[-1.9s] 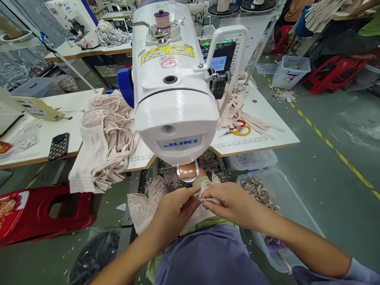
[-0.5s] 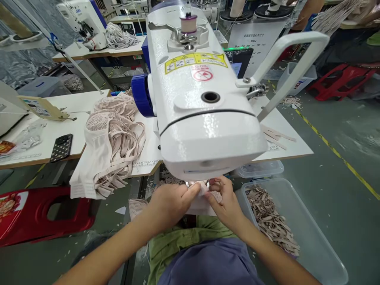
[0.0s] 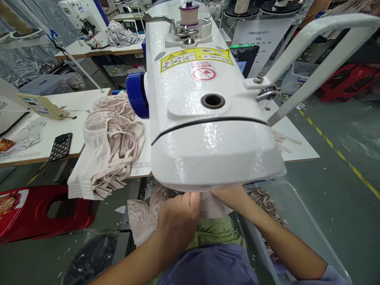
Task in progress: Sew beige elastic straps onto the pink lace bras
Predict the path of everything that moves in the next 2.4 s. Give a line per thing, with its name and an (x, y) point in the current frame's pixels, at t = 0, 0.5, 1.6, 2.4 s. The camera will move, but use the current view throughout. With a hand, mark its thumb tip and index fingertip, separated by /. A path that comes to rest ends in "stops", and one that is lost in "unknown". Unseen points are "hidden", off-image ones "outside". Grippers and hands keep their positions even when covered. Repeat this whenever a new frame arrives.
pink lace bra: (211, 206) (214, 207) (211, 200) (189, 227)
left hand: (192, 198)/(197, 190) (192, 199)/(197, 192) (184, 195)/(182, 194) (175, 207)/(177, 214)
right hand: (207, 179)/(194, 177) (204, 178)/(191, 175) (210, 180)/(208, 174) (185, 207)/(190, 205)

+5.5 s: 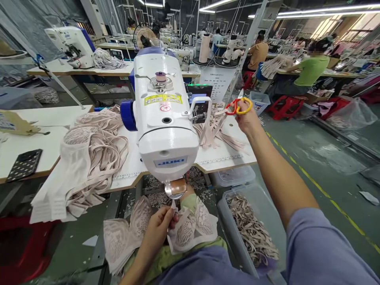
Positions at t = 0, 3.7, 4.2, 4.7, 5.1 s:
pink lace bra: (191, 226) (204, 223) (207, 222) (210, 221) (208, 224)
red and yellow handled scissors: (239, 105) (295, 218) (302, 221) (303, 220) (310, 222)
left hand: (176, 208)/(177, 220) (191, 221)/(183, 228) (195, 221)/(186, 226) (200, 220)/(190, 227) (197, 218)/(190, 227)
right hand: (241, 99)/(239, 100) (292, 207)/(291, 206) (302, 215)/(298, 214) (306, 212)/(301, 211) (309, 208)/(304, 211)

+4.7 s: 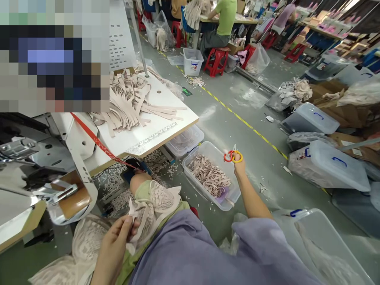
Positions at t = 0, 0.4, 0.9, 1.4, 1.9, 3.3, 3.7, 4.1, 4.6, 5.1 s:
pink lace bra: (153, 207) (153, 211) (134, 226) (114, 244) (111, 247) (115, 236) (114, 228) (112, 219) (111, 209) (108, 205)
red and yellow handled scissors: (234, 156) (237, 155) (179, 208) (157, 214) (162, 219) (174, 182) (163, 161) (147, 132) stops
left hand: (133, 219)/(135, 226) (133, 217)/(135, 225) (110, 222)/(124, 228) (100, 239)/(110, 243) (94, 235)/(107, 242) (80, 244)/(95, 241) unknown
right hand: (234, 150)/(232, 150) (234, 146)/(233, 150) (173, 216)/(161, 207) (145, 228)/(130, 223) (145, 236)/(123, 229) (152, 190)/(149, 184) unknown

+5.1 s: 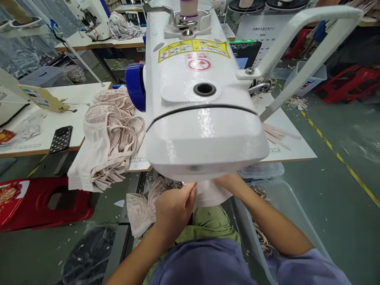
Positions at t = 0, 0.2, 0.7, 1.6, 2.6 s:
pink lace bra: (209, 193) (210, 193) (211, 194) (208, 192) (200, 210)
left hand: (192, 187)/(194, 181) (193, 187)/(194, 182) (192, 189)/(193, 186) (190, 190)/(189, 184) (183, 201)/(189, 196)
right hand: (202, 161)/(201, 164) (202, 160)/(200, 163) (198, 159)/(194, 159) (200, 158)/(200, 160) (211, 183)/(208, 188)

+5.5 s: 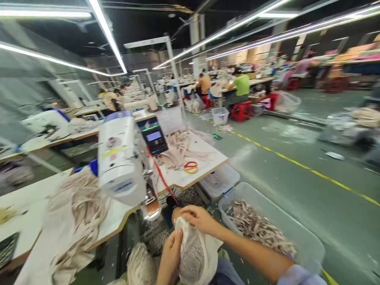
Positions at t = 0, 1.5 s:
pink lace bra: (195, 253) (169, 259)
left hand: (186, 229)/(186, 241) (167, 229)/(163, 250)
right hand: (181, 210)/(180, 210) (170, 215)/(165, 229)

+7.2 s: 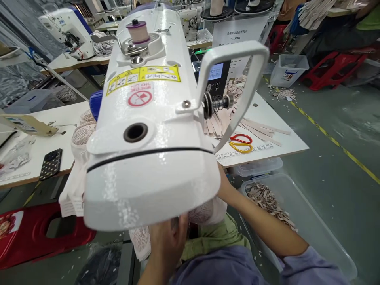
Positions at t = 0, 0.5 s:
pink lace bra: (207, 212) (198, 210)
left hand: (181, 211)/(176, 197) (164, 202)/(164, 198)
right hand: (195, 167)/(191, 163) (207, 184)/(204, 184)

